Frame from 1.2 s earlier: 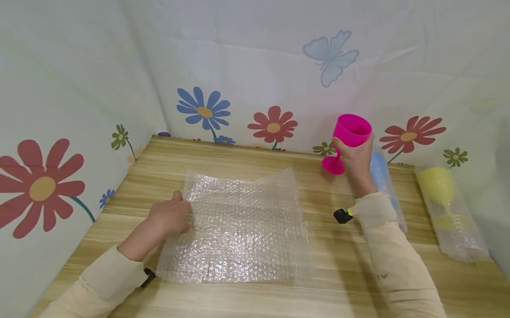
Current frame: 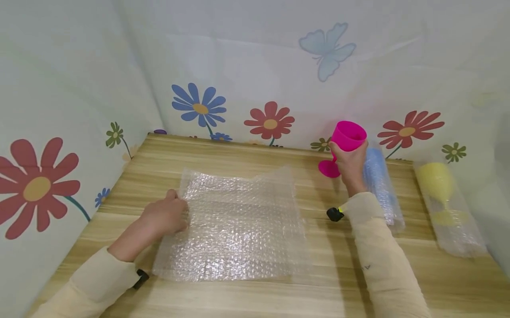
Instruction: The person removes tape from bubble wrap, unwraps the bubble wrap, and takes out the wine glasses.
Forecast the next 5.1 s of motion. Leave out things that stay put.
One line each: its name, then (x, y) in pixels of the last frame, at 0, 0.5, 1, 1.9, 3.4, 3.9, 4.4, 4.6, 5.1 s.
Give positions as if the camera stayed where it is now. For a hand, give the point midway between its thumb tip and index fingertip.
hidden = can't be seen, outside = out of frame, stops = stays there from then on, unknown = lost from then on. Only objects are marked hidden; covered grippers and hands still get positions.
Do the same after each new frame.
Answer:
clear bubble wrap sheet: (233, 227) (229, 223) (223, 192) (199, 175) stops
left hand: (181, 220) (181, 194) (175, 172) (152, 166) (164, 176) stops

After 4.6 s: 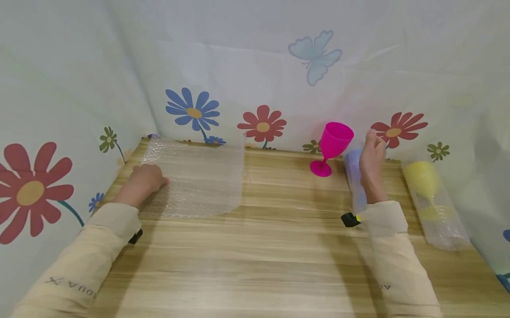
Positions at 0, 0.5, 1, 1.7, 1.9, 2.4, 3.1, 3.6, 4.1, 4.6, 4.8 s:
blue plastic wine glass: (356, 175) (356, 175) (366, 178) (376, 176) (383, 172) (362, 164) (304, 204) stops
clear bubble wrap sheet: (359, 189) (359, 189) (369, 190) (377, 186) (384, 184) (363, 178) (306, 219) stops
left hand: (160, 180) (161, 178) (161, 178) (161, 179) (161, 179) (161, 179) (161, 177) (160, 175) (160, 174) (156, 172) (156, 167)
right hand: (360, 135) (369, 167) (362, 174) (376, 179) (383, 178) (361, 177) (306, 204) (299, 209) stops

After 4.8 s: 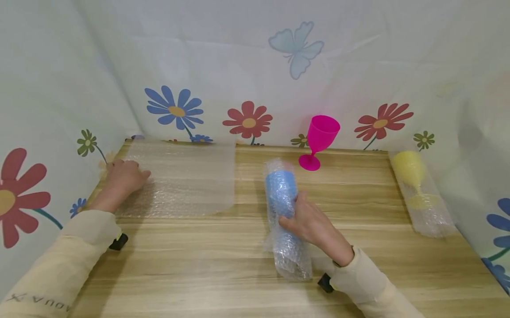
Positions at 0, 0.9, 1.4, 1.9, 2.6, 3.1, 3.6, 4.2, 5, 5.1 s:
blue plastic wine glass: (284, 205) (283, 205) (282, 204) (282, 203) (280, 204) (279, 203) (277, 203) (278, 204) (273, 203) (272, 203)
clear bubble wrap sheet: (286, 221) (285, 221) (284, 220) (282, 219) (280, 220) (279, 219) (277, 220) (278, 220) (273, 219) (272, 218)
left hand: (140, 169) (217, 190) (245, 232) (257, 246) (267, 231) (271, 227) (267, 226) (272, 221) (269, 214) (269, 213)
right hand: (284, 207) (285, 204) (284, 203) (283, 202) (283, 203) (281, 202) (267, 229) (277, 220) stops

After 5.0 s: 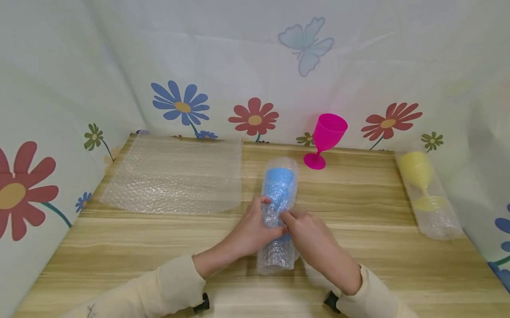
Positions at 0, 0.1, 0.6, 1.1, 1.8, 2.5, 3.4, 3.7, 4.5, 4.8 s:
clear bubble wrap sheet: (278, 217) (277, 217) (279, 219) (278, 218) (280, 219) (280, 221) (280, 224) (279, 224) (270, 222) (269, 222)
right hand: (281, 221) (281, 221) (281, 224) (278, 219) (281, 220) (281, 217) (281, 215) (282, 215) (285, 217) (298, 225)

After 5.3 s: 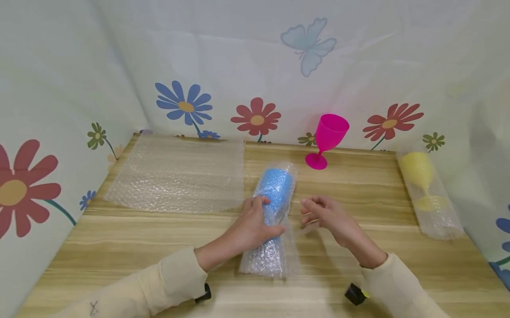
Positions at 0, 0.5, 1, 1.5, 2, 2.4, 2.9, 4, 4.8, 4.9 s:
clear bubble wrap sheet: (272, 222) (279, 224) (280, 231) stops
left hand: (271, 213) (277, 213) (270, 210) (273, 197) (272, 198) (274, 198) (273, 198) (272, 202) (272, 198) (275, 197)
right hand: (297, 202) (287, 209) (289, 217) (285, 215) (287, 204) (284, 205) (286, 205) (287, 201) (306, 205) (302, 212)

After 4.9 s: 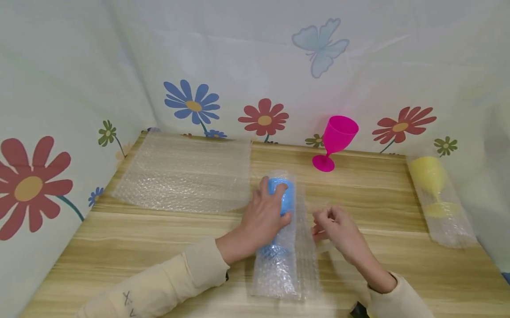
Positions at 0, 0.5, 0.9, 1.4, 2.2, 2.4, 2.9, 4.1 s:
blue plastic wine glass: (278, 213) (277, 212) (279, 212) (287, 211) (295, 206) (297, 203) (297, 201) (305, 202)
clear bubble wrap sheet: (284, 237) (287, 238) (290, 237) (301, 237) (317, 232) (320, 228) (326, 225) (332, 228)
left hand: (282, 199) (290, 208) (291, 211) (295, 207) (296, 200) (296, 197) (300, 200) (309, 204)
right hand: (309, 214) (299, 237) (301, 231) (314, 235) (331, 227) (335, 223) (344, 217) (346, 221)

